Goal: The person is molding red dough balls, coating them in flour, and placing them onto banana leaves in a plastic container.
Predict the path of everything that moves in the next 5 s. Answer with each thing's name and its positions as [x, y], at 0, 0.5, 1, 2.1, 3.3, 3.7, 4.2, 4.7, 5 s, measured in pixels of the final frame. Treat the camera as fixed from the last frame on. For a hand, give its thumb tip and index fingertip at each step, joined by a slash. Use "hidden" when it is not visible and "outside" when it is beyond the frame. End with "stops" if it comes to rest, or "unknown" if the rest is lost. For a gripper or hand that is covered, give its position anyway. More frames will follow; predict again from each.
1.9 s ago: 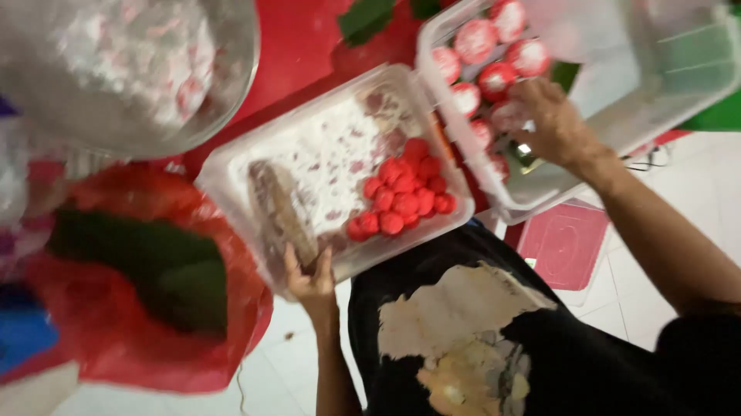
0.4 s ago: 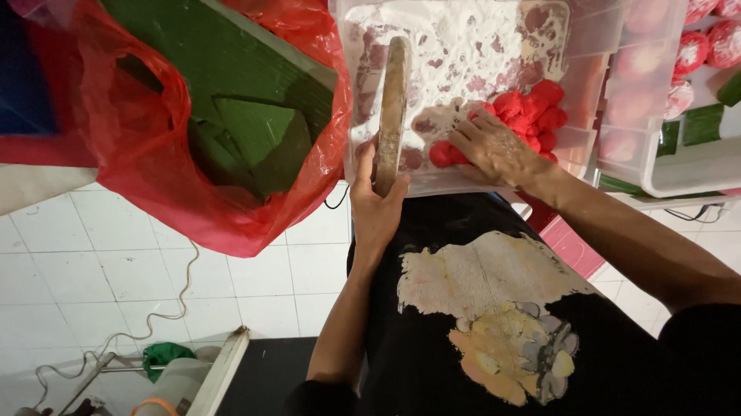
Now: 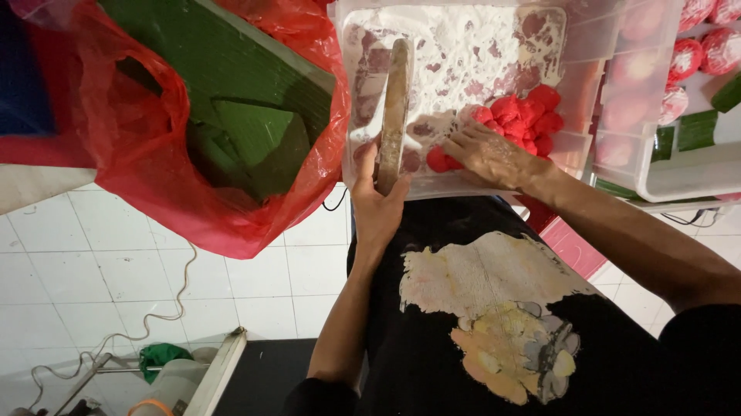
wooden paddle mold: [394, 116] [391, 110] [382, 107] [378, 130] stops
red dough ball: hidden [459, 156] [459, 155] [467, 159] [469, 158] [469, 158] [468, 155] [474, 151] [474, 151]
left hand: [409, 173]/[377, 135] [407, 168]/[375, 130] [395, 160]/[368, 141] [458, 171]/[449, 147] [456, 161]/[449, 160] [453, 162]/[450, 160] [451, 160]/[449, 159] [456, 157]/[451, 153] [459, 160]/[452, 153]
right hand: [467, 199]/[441, 142] [458, 168]/[449, 149] [457, 167]/[447, 147] [460, 170]/[454, 158] [466, 168]/[458, 155] [461, 168]/[458, 157] [463, 168]/[455, 158] [467, 165]/[457, 156] [469, 165]/[459, 156]

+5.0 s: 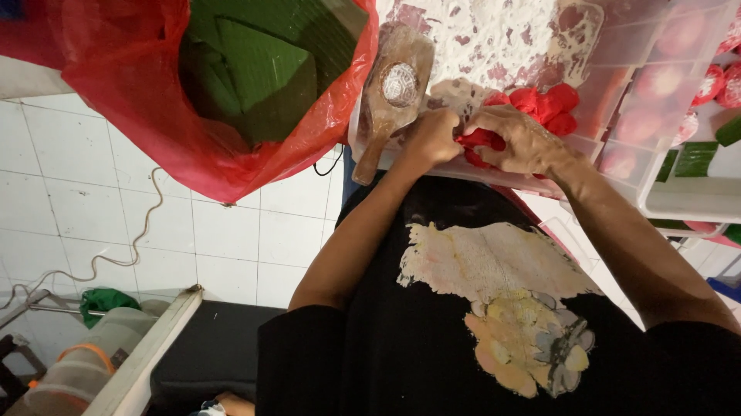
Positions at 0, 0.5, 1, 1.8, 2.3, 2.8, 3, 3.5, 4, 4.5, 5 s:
left hand: [461, 147]/[456, 139] [461, 147]/[461, 139] [460, 145]/[461, 138] [458, 143]/[457, 136] [463, 144]/[462, 134] [448, 155]/[450, 136] [450, 154]/[454, 134] [451, 148]/[450, 147] stops

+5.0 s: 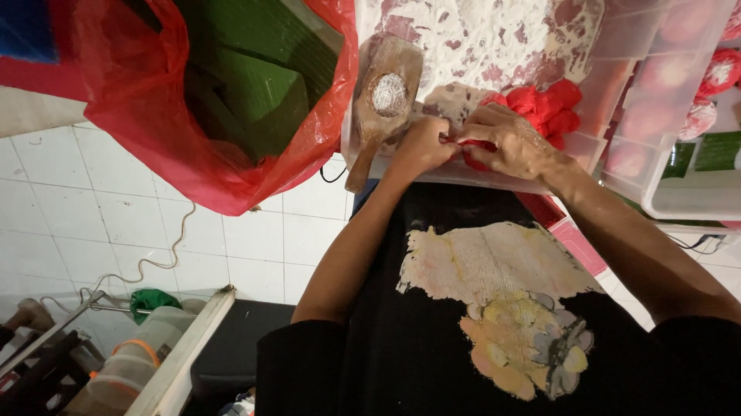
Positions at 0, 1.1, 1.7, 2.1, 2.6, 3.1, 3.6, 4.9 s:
red dough ball: [472, 143] [450, 147] [453, 145] [461, 143] [453, 145] [448, 149] [446, 147] [445, 92]
left hand: [457, 147]/[450, 145] [436, 151]/[441, 133] [455, 149]/[445, 155] [449, 141]/[449, 146] [447, 147]/[452, 148] [444, 148]/[447, 139] [445, 144]/[444, 141] [430, 104]/[432, 76]
right hand: [467, 148]/[460, 145] [453, 148]/[454, 139] [463, 148]/[464, 136] [460, 148]/[460, 137] [458, 141]/[456, 135] [449, 152]/[449, 138] [445, 159]/[443, 135] [451, 106]/[448, 70]

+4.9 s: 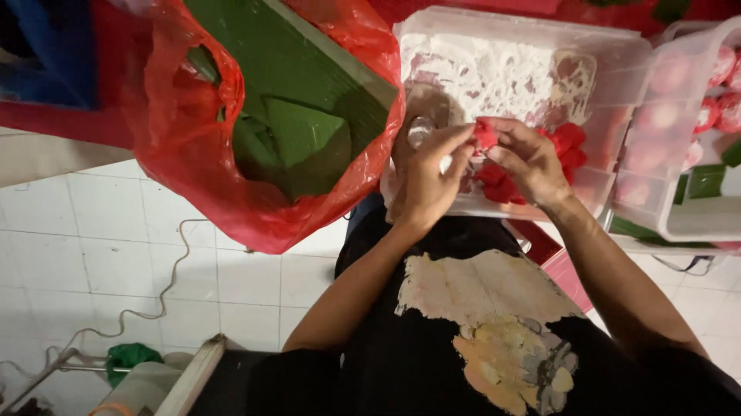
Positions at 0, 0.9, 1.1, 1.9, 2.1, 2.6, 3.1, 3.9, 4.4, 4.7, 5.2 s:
red dough ball: [484, 135] [494, 128] [499, 119] [500, 115] [503, 109] [502, 116] [501, 111] [501, 112] [511, 117] [502, 119] [499, 95]
left hand: [471, 146]/[475, 122] [504, 137]/[498, 103] [499, 134]/[497, 104] [504, 142]/[490, 106] [503, 131]/[493, 101] [490, 113]/[476, 94] [480, 105]/[478, 114] [503, 128]/[490, 104] [518, 125]/[522, 93] [513, 127]/[511, 75] [456, 153]/[443, 123]
right hand: [489, 147]/[484, 116] [509, 111]/[489, 117] [511, 103]/[482, 93] [509, 113]/[497, 81] [524, 104]/[497, 88] [494, 135]/[496, 97] [519, 98]/[501, 87] [519, 104]/[497, 101] [522, 105]/[497, 102] [523, 113]/[491, 100] [495, 115]/[495, 76]

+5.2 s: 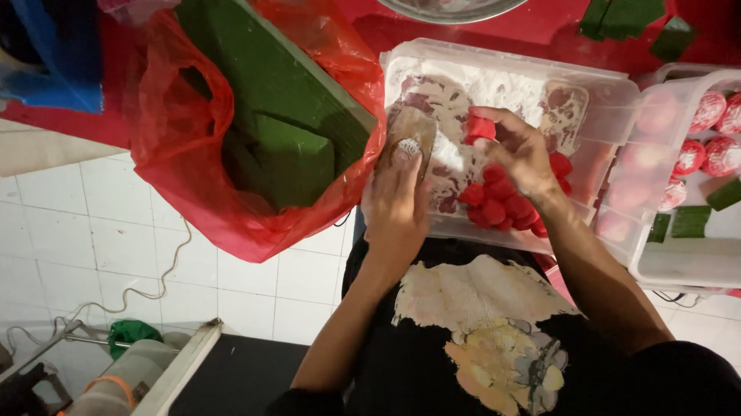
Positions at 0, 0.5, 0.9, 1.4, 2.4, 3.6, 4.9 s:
wooden paddle mold: [406, 150] [403, 158] [403, 158] [405, 157] [416, 149] [448, 129] [462, 163]
red dough ball: [480, 128] [476, 150] [481, 129] [478, 98] [488, 108] [456, 126] [476, 155]
left hand: [431, 184]/[421, 155] [472, 144]/[471, 140] [472, 155]/[450, 131] [384, 188]/[380, 173] [429, 201]/[412, 183] [453, 188]/[437, 168] [453, 206]/[439, 187]
right hand: [476, 147]/[478, 110] [464, 168]/[472, 127] [471, 143]/[489, 109] [475, 108]/[479, 84] [482, 122]/[491, 95] [457, 143]/[461, 110] [453, 97]/[481, 124]

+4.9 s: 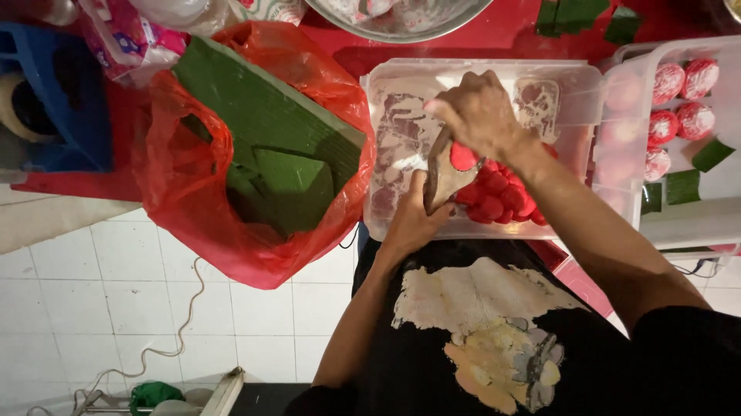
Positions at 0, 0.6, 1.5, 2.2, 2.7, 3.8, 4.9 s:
wooden paddle mold: [452, 164] [458, 158] [459, 154] [452, 160] [454, 152] [448, 116] [432, 164]
red dough ball: [463, 155] [471, 149] [469, 147] [464, 154] [464, 150] hidden outside
left hand: [450, 206]/[434, 190] [456, 204]/[439, 182] [459, 201]/[441, 179] [456, 205]/[445, 187] [458, 195]/[438, 187] [409, 192]/[410, 158] [426, 211]/[411, 201]
right hand: [431, 103]/[463, 125] [454, 101]/[443, 98] [445, 87]/[446, 113] [442, 86]/[455, 101] [465, 80]/[447, 82] [467, 151]/[459, 146] [740, 163]/outside

